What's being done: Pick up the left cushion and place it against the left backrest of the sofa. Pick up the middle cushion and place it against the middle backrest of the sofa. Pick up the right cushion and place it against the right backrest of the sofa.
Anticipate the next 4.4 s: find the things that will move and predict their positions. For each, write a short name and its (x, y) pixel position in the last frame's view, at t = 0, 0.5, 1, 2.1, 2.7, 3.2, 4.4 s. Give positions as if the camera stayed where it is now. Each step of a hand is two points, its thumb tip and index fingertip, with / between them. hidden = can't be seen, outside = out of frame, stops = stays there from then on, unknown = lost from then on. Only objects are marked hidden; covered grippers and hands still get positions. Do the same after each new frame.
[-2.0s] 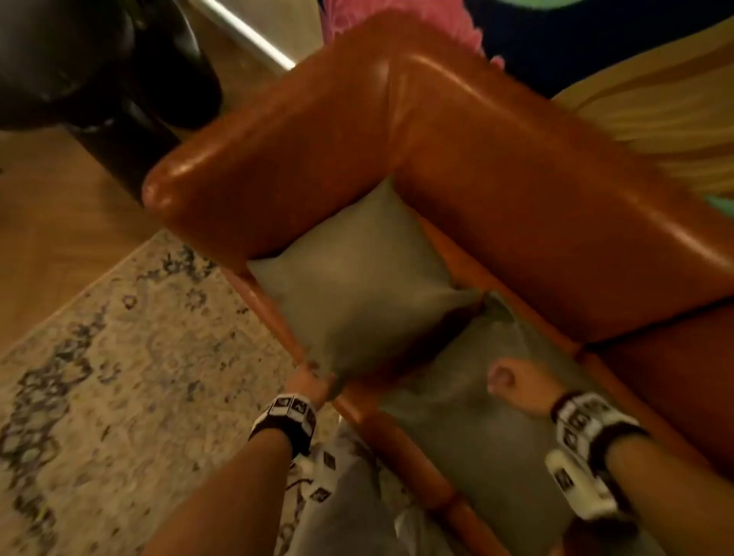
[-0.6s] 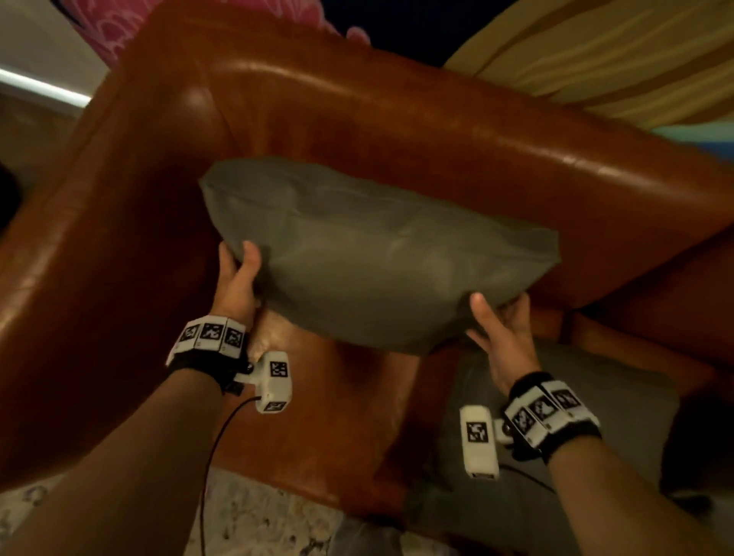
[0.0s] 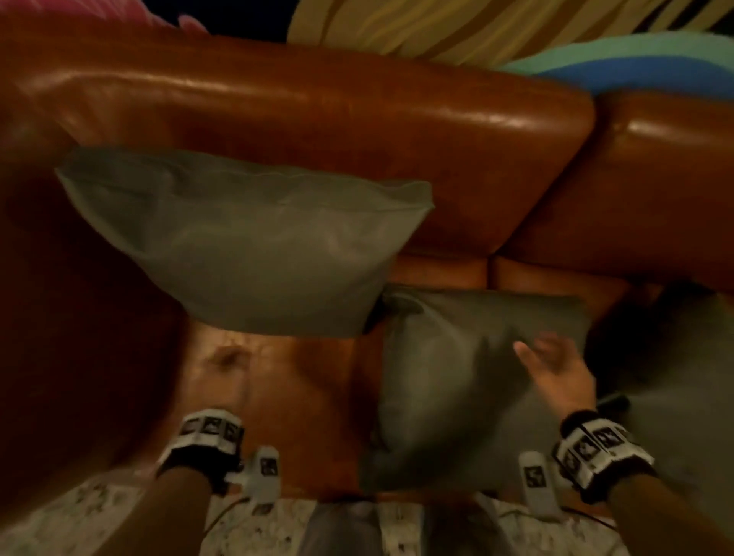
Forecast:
gray-green square cushion: (470, 387) (485, 387) (464, 378) (526, 331) (539, 266) (517, 262) (517, 262)
gray-green square cushion: (682, 395) (682, 395) (682, 395) (682, 395) (682, 395) (682, 395) outside
left hand: (240, 354)/(242, 354) (462, 352)/(421, 317) (434, 397)/(400, 406) (482, 347)/(428, 328) (473, 242)/(447, 229) (454, 324)/(457, 326) outside/(729, 353)
right hand: (509, 336)/(530, 338) (526, 453)/(534, 446) (569, 372)/(577, 361) (644, 347)/(640, 325) (651, 280)/(637, 275) (647, 368)/(654, 360) outside

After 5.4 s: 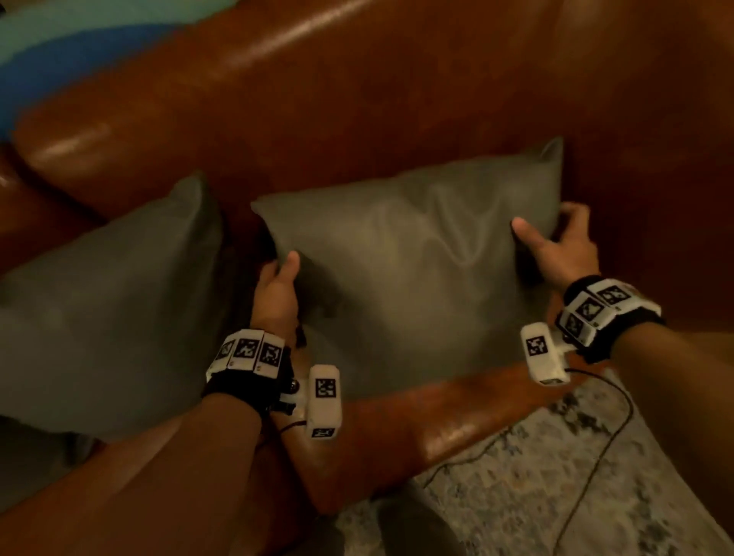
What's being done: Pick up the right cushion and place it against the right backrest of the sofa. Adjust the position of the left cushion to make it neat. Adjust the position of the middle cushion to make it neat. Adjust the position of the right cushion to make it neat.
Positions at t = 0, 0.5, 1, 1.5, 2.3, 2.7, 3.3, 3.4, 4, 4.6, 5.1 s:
gray-green square cushion: (29, 461) (29, 461) (29, 461) (29, 461) outside outside outside stops
gray-green square cushion: (115, 321) (115, 321) (115, 321) (115, 321) (115, 321) (115, 321) (115, 321) (138, 323) (157, 311) (156, 306) (142, 315)
gray-green square cushion: (419, 275) (356, 197) (381, 187) stops
left hand: (299, 248)/(294, 258) (230, 224)/(223, 224) (184, 429)/(182, 428) outside outside outside outside outside outside outside (24, 435)/(40, 433)
right hand: (518, 220)/(550, 211) (430, 159)/(467, 132) (340, 400)/(324, 397) outside outside outside (120, 298)/(171, 297) (141, 272)/(210, 262) (145, 243)/(208, 212) (173, 256)/(221, 219) (286, 323)/(276, 321)

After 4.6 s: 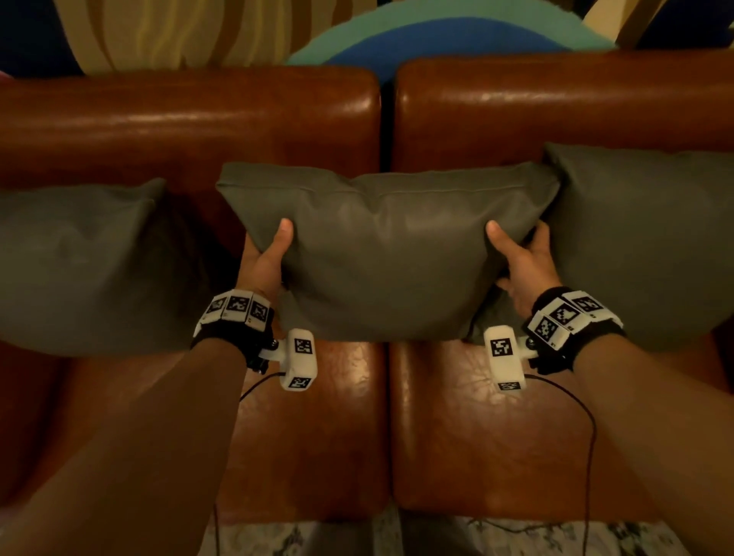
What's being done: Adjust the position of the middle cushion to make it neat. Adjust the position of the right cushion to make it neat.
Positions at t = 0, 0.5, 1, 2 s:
gray-green square cushion: (642, 243) (642, 243) (642, 243) (707, 228)
left hand: (291, 217)/(272, 208) (277, 307)/(287, 312) (550, 303)/(522, 285) (665, 234)/(616, 220)
right hand: (488, 225)/(518, 212) (539, 325)/(542, 321) outside outside

